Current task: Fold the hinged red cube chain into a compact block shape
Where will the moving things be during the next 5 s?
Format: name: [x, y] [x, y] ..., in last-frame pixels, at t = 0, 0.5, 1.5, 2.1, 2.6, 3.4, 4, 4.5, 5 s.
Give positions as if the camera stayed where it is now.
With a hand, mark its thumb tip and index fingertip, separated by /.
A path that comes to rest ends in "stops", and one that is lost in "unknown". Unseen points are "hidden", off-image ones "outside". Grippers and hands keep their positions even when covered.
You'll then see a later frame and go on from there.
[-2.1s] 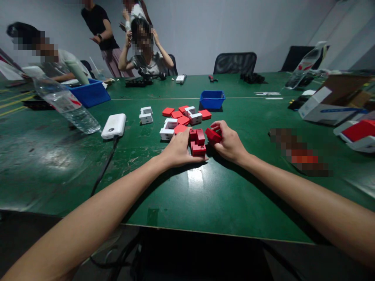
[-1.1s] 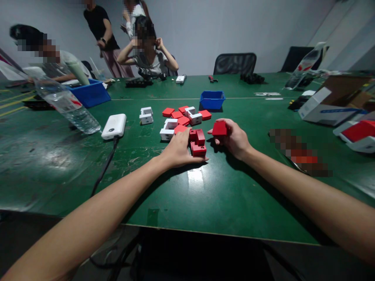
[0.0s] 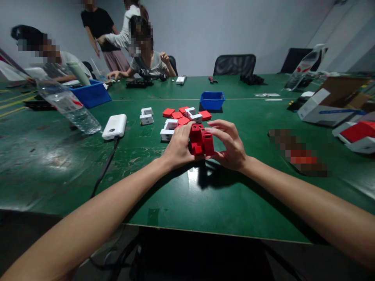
small red plastic block: [208, 143] [206, 146] [201, 145] [202, 144] [205, 137] [205, 142] [205, 139] stops
left hand: [206, 156]/[198, 124] [205, 156]/[202, 121] stops
right hand: [206, 158]/[206, 130] [202, 161]/[202, 133] [201, 156]/[198, 134] [202, 155]/[202, 133] [201, 150]/[206, 130] [203, 154]/[203, 133] [202, 152]/[203, 130] stops

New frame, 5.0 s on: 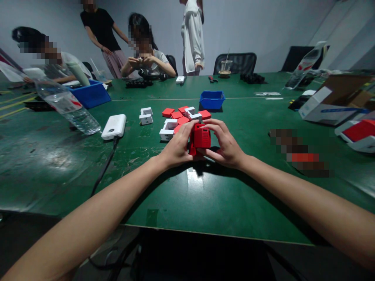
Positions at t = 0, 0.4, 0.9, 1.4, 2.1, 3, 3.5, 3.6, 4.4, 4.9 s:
left hand: [205, 159]/[202, 121] [206, 164]/[200, 120] [197, 139]/[199, 123] [199, 139]/[199, 124] [202, 138]/[202, 124] [204, 140]/[198, 128] [204, 140]/[200, 127] [204, 140]/[200, 127] [208, 139]/[201, 135] [208, 137]/[201, 133]
right hand: [200, 151]/[201, 130] [201, 153]/[199, 133] [200, 152]/[200, 133] [200, 152]/[200, 132] [199, 152]/[198, 131] [197, 154]/[195, 135] stops

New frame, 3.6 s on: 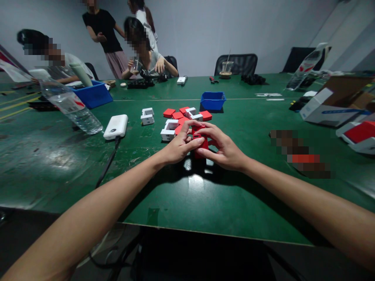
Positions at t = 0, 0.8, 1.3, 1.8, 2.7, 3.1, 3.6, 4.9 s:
left hand: [205, 140]/[201, 127] [208, 139]/[202, 135] [209, 138]/[202, 134] [208, 139]/[201, 136] [208, 140]/[203, 128] [208, 138]/[205, 128] [208, 138]/[203, 132] [210, 143]/[204, 134]
right hand: [198, 153]/[195, 135] [199, 155]/[196, 136] [199, 155]/[196, 137] [199, 156]/[195, 137] [201, 150]/[195, 136] [201, 150]/[195, 137] [201, 149]/[195, 136] [197, 160]/[194, 132]

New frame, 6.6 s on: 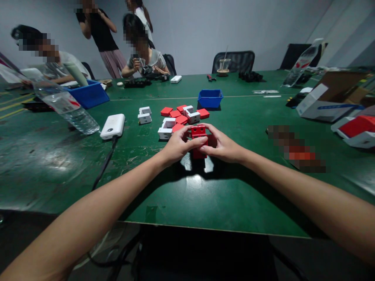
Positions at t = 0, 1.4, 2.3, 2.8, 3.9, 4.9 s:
left hand: [208, 140]/[203, 129] [202, 134]/[200, 134] [204, 142]/[202, 136] [204, 141]/[200, 140] [208, 144]/[198, 134] [203, 136]/[200, 138]
right hand: [197, 150]/[195, 129] [194, 161]/[193, 123] [195, 159]/[194, 123] [194, 158]/[194, 124] [197, 159]/[194, 124] [196, 162]/[194, 127]

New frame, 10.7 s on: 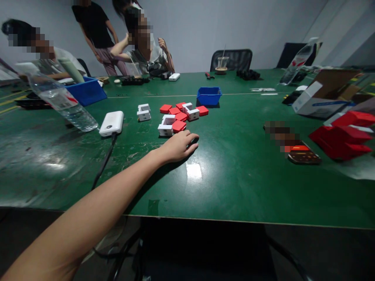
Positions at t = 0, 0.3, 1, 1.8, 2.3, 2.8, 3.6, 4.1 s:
red U-shaped plastic bracket: hidden hidden [187, 142] [199, 138] stops
left hand: [198, 145]/[199, 139] [202, 143]/[201, 140] [187, 113]/[192, 127] [202, 134]/[204, 137] [201, 135]/[205, 139] [201, 137]/[206, 138] stops

